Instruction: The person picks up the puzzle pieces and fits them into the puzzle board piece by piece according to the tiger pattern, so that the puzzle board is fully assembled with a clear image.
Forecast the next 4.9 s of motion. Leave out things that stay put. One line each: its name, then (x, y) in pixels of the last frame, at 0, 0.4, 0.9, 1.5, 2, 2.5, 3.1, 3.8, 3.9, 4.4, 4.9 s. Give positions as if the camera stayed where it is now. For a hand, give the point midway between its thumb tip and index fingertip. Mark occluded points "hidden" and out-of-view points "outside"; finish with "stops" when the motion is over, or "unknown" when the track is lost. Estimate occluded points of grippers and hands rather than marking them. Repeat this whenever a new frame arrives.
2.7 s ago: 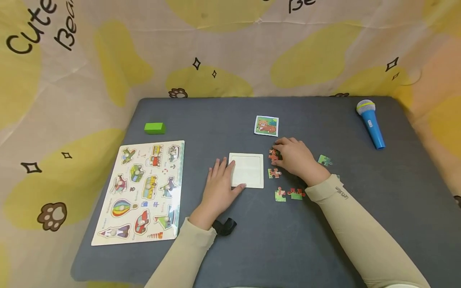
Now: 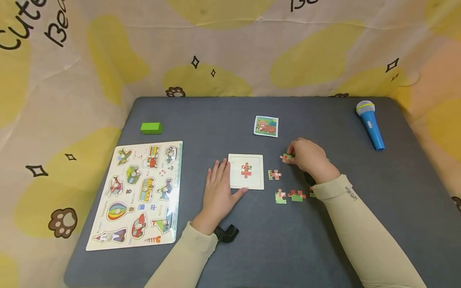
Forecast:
green corner puzzle piece with orange tab: (287, 158) (286, 154) (269, 151) (237, 160) stops
tiger face puzzle piece: (274, 174) (274, 174) (274, 174) (274, 174) (274, 174) (274, 174) (274, 174) (267, 172) (257, 170) (237, 169) (237, 170)
right hand: (285, 159) (281, 159) (265, 152) (234, 158) (233, 161) (238, 168) (276, 168) (267, 174) (260, 171) (236, 168) (244, 174)

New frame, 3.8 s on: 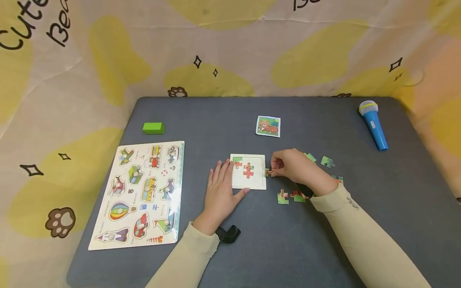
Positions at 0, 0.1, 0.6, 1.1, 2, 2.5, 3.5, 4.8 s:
tiger face puzzle piece: (269, 172) (259, 170) (239, 169) stops
right hand: (269, 174) (262, 172) (237, 168) (246, 174) (248, 177) (247, 173) (245, 173) (243, 171)

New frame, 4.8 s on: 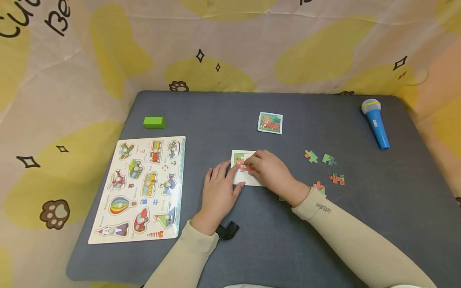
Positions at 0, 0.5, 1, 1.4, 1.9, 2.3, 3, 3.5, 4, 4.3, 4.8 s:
green edge puzzle piece: (311, 156) (311, 156) (311, 156) (311, 156) (311, 156) (311, 156) (311, 156) (311, 156) (311, 156) (307, 156) (254, 155)
right hand: (245, 168) (244, 171) (241, 169) (245, 171) (248, 168) (247, 168) (246, 172) (266, 158) (308, 157) (304, 157) (254, 155)

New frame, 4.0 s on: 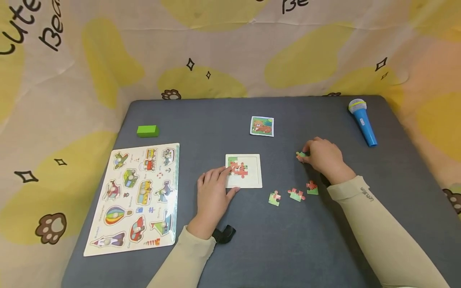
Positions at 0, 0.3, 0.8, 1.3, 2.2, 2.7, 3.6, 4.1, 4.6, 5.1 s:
green edge puzzle piece: (302, 156) (298, 156) (247, 157) (241, 161) stops
green and teal corner puzzle piece: (320, 159) (320, 159) (320, 159) (320, 159) (320, 159) (320, 159) (320, 159) (319, 160) (319, 160) (291, 156)
right hand: (299, 157) (295, 157) (247, 158) (239, 161) (238, 161) (243, 168) (245, 168) (302, 152) (318, 161) (290, 156)

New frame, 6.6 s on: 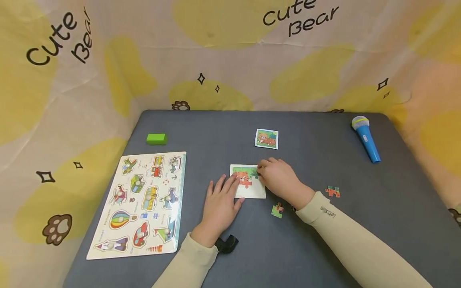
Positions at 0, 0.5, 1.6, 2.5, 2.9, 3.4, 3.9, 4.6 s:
light green corner puzzle piece with tiger paw: (277, 210) (277, 210) (276, 211) (247, 182) (240, 186) (238, 186) (237, 188) (238, 190)
right hand: (257, 176) (256, 176) (272, 212) (245, 185) (237, 183) (234, 185) (237, 189) (297, 202)

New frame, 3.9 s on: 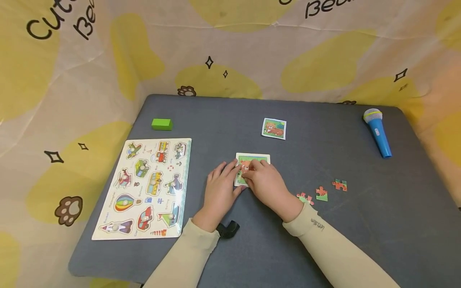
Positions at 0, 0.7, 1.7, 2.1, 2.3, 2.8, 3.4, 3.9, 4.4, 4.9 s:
orange and green edge puzzle piece: (305, 198) (306, 199) (289, 181) (259, 180) (254, 179) stops
right hand: (242, 179) (303, 195) (290, 183) (259, 178) (252, 178) (251, 181) (251, 183) (261, 184) (314, 199) (317, 200)

